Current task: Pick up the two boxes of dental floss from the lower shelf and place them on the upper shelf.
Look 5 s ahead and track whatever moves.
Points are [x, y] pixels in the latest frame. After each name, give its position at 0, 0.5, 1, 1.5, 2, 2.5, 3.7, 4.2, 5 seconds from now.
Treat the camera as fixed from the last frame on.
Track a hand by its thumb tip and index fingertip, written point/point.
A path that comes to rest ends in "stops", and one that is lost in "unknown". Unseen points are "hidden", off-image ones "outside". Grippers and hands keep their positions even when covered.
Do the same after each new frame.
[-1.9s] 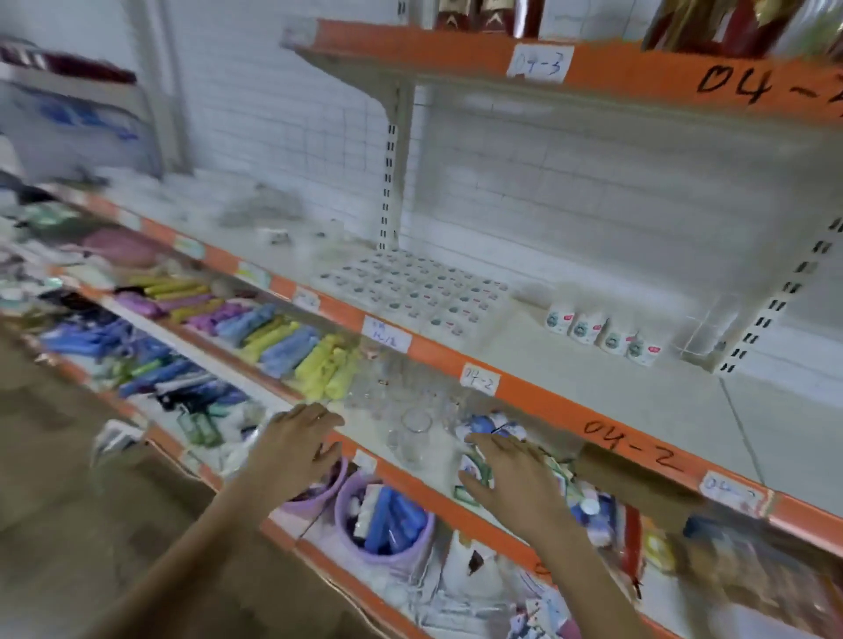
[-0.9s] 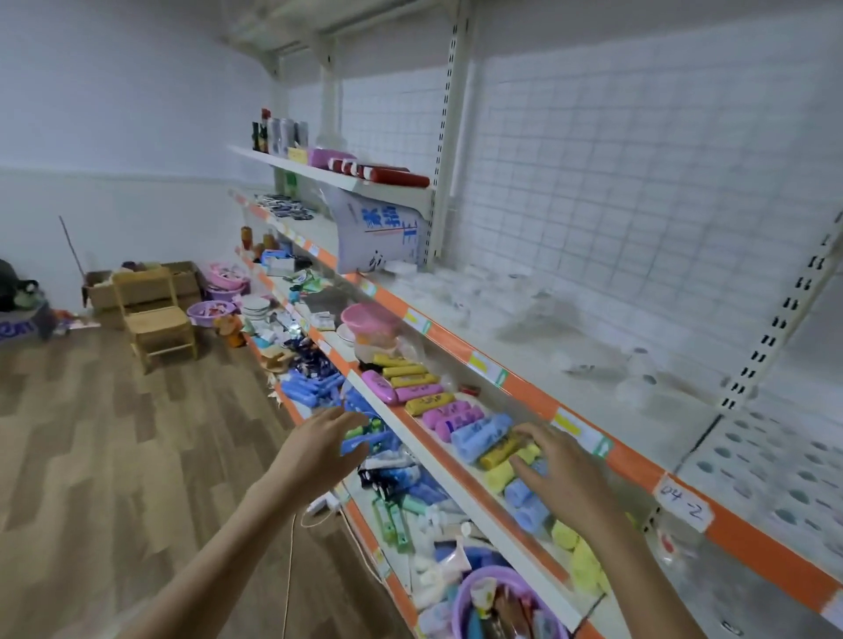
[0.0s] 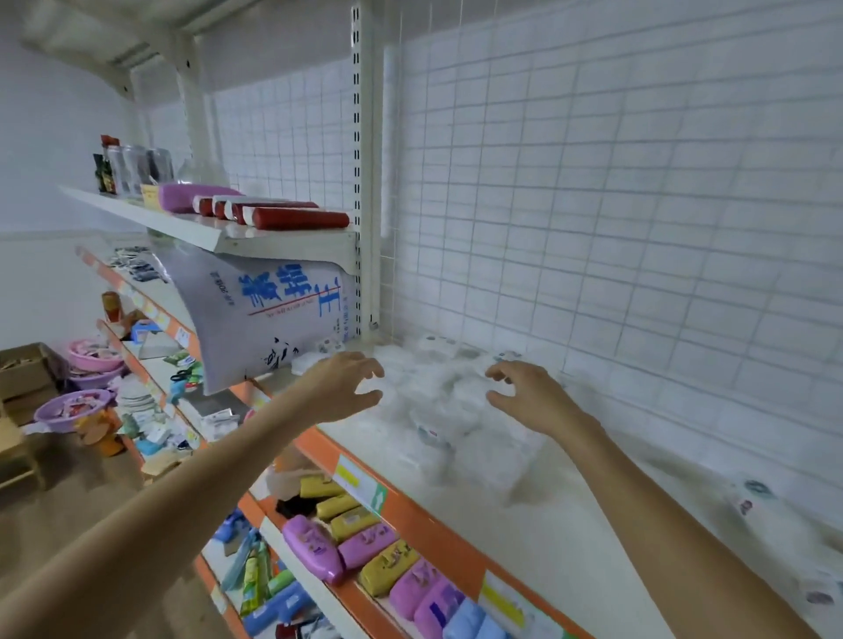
clear dental floss box: hidden [427, 370] [427, 377] [407, 366] [413, 366] [383, 338] outside hidden outside
clear dental floss box: hidden hidden [461, 388] [448, 386] [448, 384] [456, 363] hidden hidden outside
left hand: [385, 387]/[384, 369] [417, 370]/[433, 349] [413, 383]/[433, 365] [405, 351]/[412, 351] [400, 384]/[413, 349] [371, 358]/[384, 317] outside unknown
right hand: [486, 393]/[485, 373] [469, 383]/[482, 377] [477, 392]/[472, 388] [449, 372]/[451, 366] [446, 404]/[457, 364] [457, 382]/[465, 335] unknown

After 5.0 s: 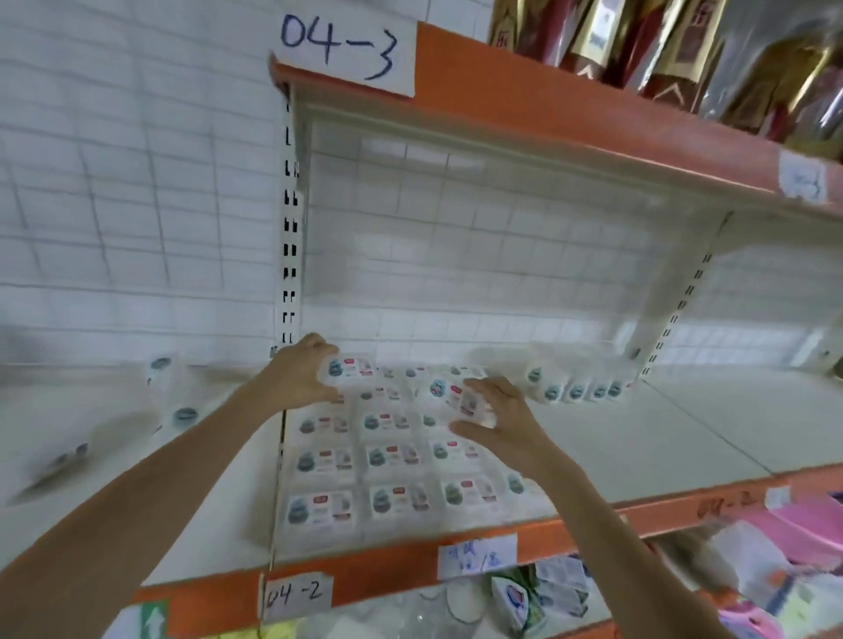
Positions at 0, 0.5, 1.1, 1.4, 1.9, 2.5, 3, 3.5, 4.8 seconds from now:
clear dental floss box: [346, 369] [336, 364] [330, 365] stops
clear dental floss box: [456, 398] [389, 365] [380, 362] [379, 363] [373, 364] [373, 364] [373, 364] hidden hidden
left hand: [342, 392]/[339, 343] [301, 406]/[300, 373] [321, 373]/[310, 360] [321, 375]/[305, 354] [307, 406]/[293, 392] outside unknown
right hand: [450, 422]/[462, 376] [394, 375]/[394, 342] [380, 368]/[386, 356] [378, 371]/[387, 356] [439, 405]/[436, 388] outside outside outside outside

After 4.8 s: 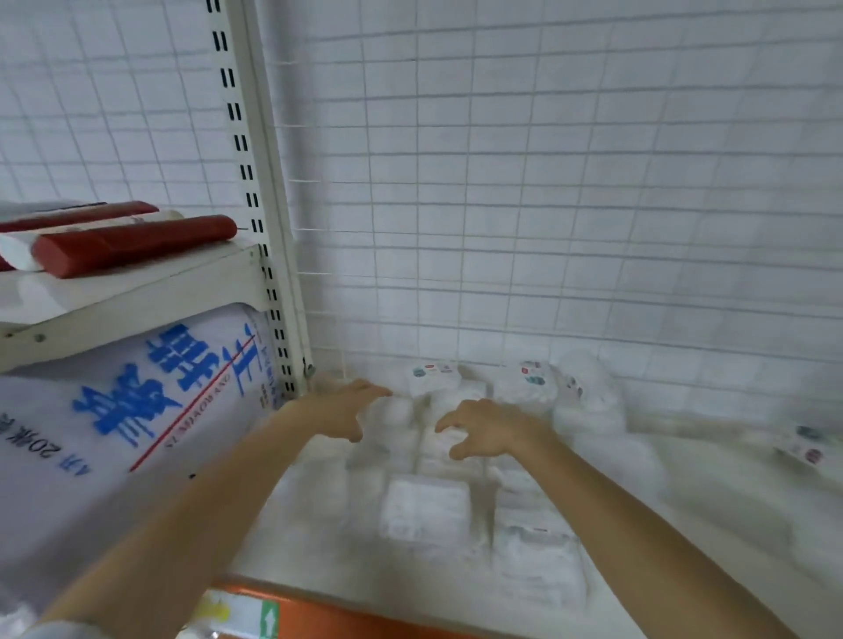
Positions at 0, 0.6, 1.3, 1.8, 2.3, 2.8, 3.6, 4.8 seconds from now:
clear dental floss box: [389, 412] [386, 405] [379, 415] [442, 393] [748, 579] outside outside outside
clear dental floss box: [449, 437] [450, 433] [467, 436] [548, 443] outside hidden hidden outside
left hand: [354, 436]/[387, 390] [371, 402]/[374, 387] [362, 443]/[371, 396] [416, 419]/[432, 360] [717, 636]/[728, 516] outside outside outside
right hand: [449, 451]/[433, 425] [447, 446]/[447, 423] [479, 473]/[476, 417] [548, 488]/[570, 418] outside unknown

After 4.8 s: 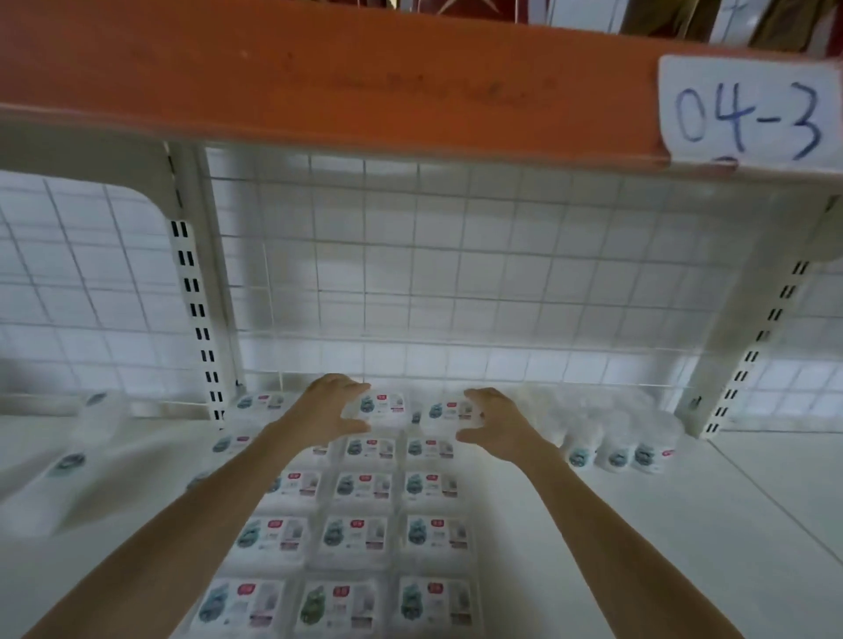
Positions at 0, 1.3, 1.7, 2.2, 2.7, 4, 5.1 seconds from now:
clear dental floss box: [450, 412] [433, 411] stops
left hand: [373, 421]/[369, 377] [357, 425]/[353, 383] [288, 594]/[289, 565] unknown
right hand: [455, 432]/[466, 387] [456, 428]/[465, 403] [534, 618]/[527, 566] outside unknown

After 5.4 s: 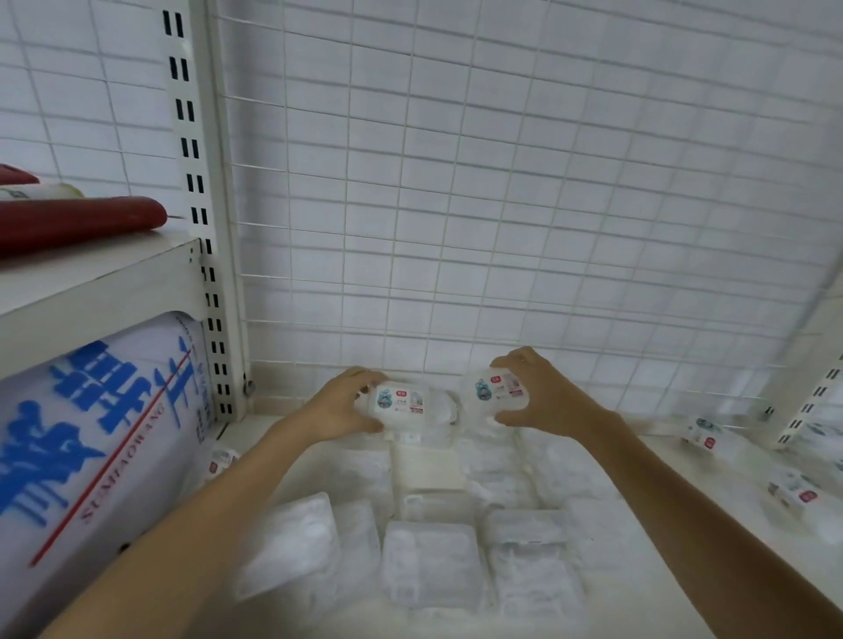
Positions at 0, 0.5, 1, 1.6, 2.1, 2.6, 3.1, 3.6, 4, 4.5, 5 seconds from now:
clear dental floss box: [398, 402] [419, 395] [747, 510] outside outside outside outside outside outside stops
clear dental floss box: [497, 391] [570, 433] outside outside outside outside outside outside outside outside outside
left hand: [382, 430]/[389, 380] [404, 423]/[414, 367] [722, 543]/[736, 472] outside outside outside outside outside outside outside outside
right hand: [492, 416]/[488, 364] [558, 466]/[579, 406] outside outside outside outside outside outside outside outside outside

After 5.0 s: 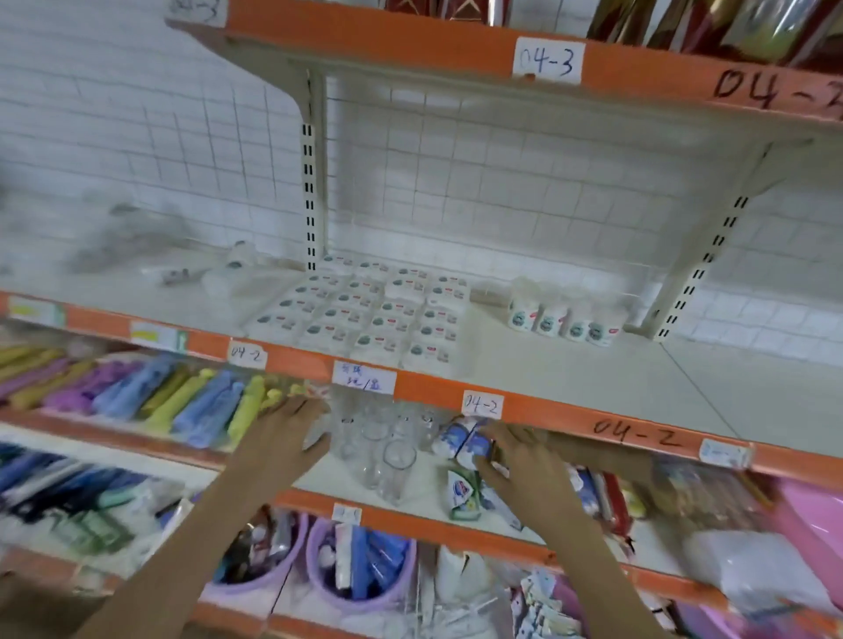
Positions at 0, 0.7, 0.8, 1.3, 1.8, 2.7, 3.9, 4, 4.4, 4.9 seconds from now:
clear dental floss box: hidden hidden hidden hidden hidden [29, 206] [10, 208] [13, 214] [16, 214] [28, 199]
left hand: [324, 437]/[322, 426] outside outside outside outside outside outside outside outside outside
right hand: [477, 459]/[483, 444] [36, 531]/[43, 489] outside outside outside [28, 205]/[44, 191] [24, 205]/[22, 199] [24, 210]/[25, 207] [17, 227]/[37, 202] [24, 220]/[52, 191]

